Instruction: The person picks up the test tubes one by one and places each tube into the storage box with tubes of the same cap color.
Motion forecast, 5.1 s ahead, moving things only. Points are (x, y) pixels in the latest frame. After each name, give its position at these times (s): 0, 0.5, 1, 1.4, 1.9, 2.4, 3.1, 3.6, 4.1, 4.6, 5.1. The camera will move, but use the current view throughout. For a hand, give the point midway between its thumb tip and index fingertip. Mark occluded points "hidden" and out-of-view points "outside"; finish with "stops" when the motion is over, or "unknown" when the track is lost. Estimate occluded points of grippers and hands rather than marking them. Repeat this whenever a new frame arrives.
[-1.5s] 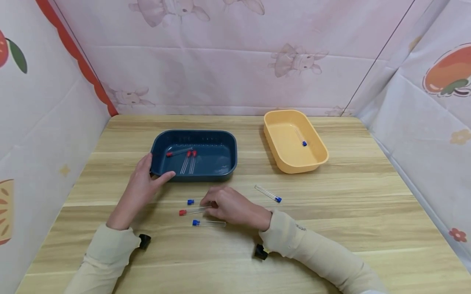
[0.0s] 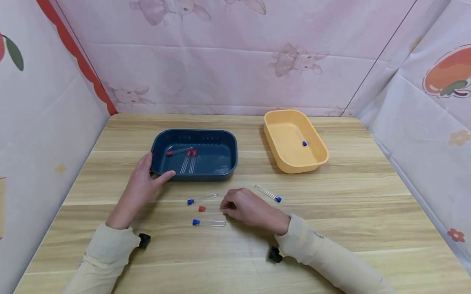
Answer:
red-capped test tube: (214, 209) (226, 208) (237, 203) (240, 202) (238, 204) (241, 204) (239, 204) (238, 206) (236, 206) (234, 199) (230, 177)
right hand: (218, 210) (231, 209) (239, 211) (238, 209) (236, 205) (234, 204) (233, 205) (232, 207) (231, 207) (228, 199) (224, 177)

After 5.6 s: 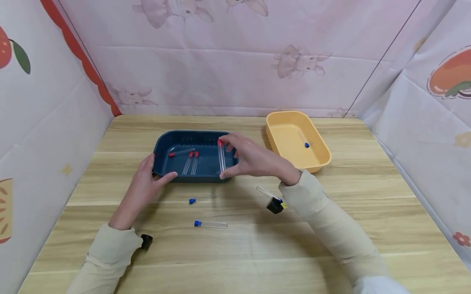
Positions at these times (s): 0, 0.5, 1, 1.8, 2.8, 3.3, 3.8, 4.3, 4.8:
red-capped test tube: (222, 157) (212, 146) (207, 144) (204, 152) (203, 157) stops
right hand: (217, 158) (206, 147) (201, 145) (200, 151) (198, 156) (198, 157) (199, 157) (200, 150) (209, 143)

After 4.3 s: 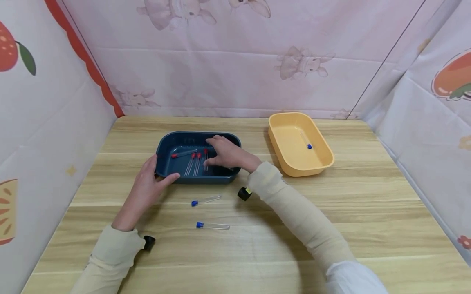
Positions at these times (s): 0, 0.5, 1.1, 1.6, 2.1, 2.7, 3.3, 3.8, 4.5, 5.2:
right hand: (202, 151) (211, 144) (236, 138) (262, 139) (288, 142) (314, 146) (325, 153) (319, 160) (320, 161) (326, 159)

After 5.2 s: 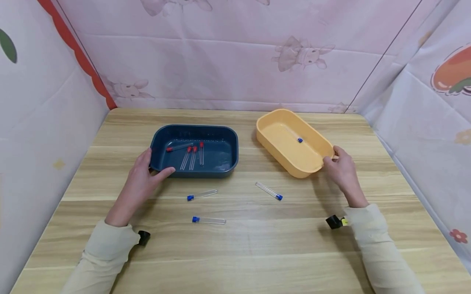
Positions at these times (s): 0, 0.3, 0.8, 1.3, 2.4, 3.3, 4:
right hand: (324, 153) (328, 150) (330, 146) (329, 141) (325, 136) (322, 135) (322, 150)

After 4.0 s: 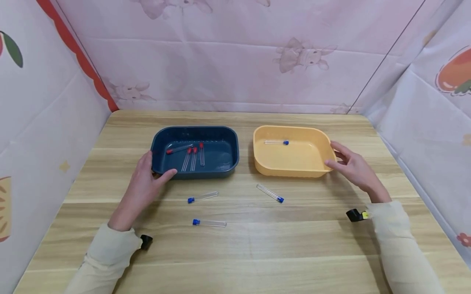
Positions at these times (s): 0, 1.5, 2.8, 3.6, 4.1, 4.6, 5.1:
blue-capped test tube: (210, 223) (210, 223) (211, 223) (218, 221) (223, 222) stops
left hand: (160, 158) (181, 182) (210, 222) (225, 218) (227, 214) (226, 219) (224, 224)

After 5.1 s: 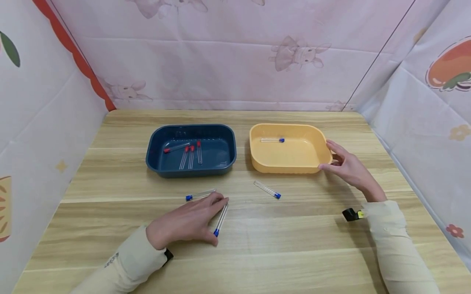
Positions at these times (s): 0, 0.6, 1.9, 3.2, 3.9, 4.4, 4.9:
blue-capped test tube: (222, 220) (221, 219) (248, 190) (283, 148) (290, 144) (294, 145) (296, 145)
left hand: (223, 220) (224, 220) (249, 191) (283, 150) (289, 145) (293, 147) (294, 147)

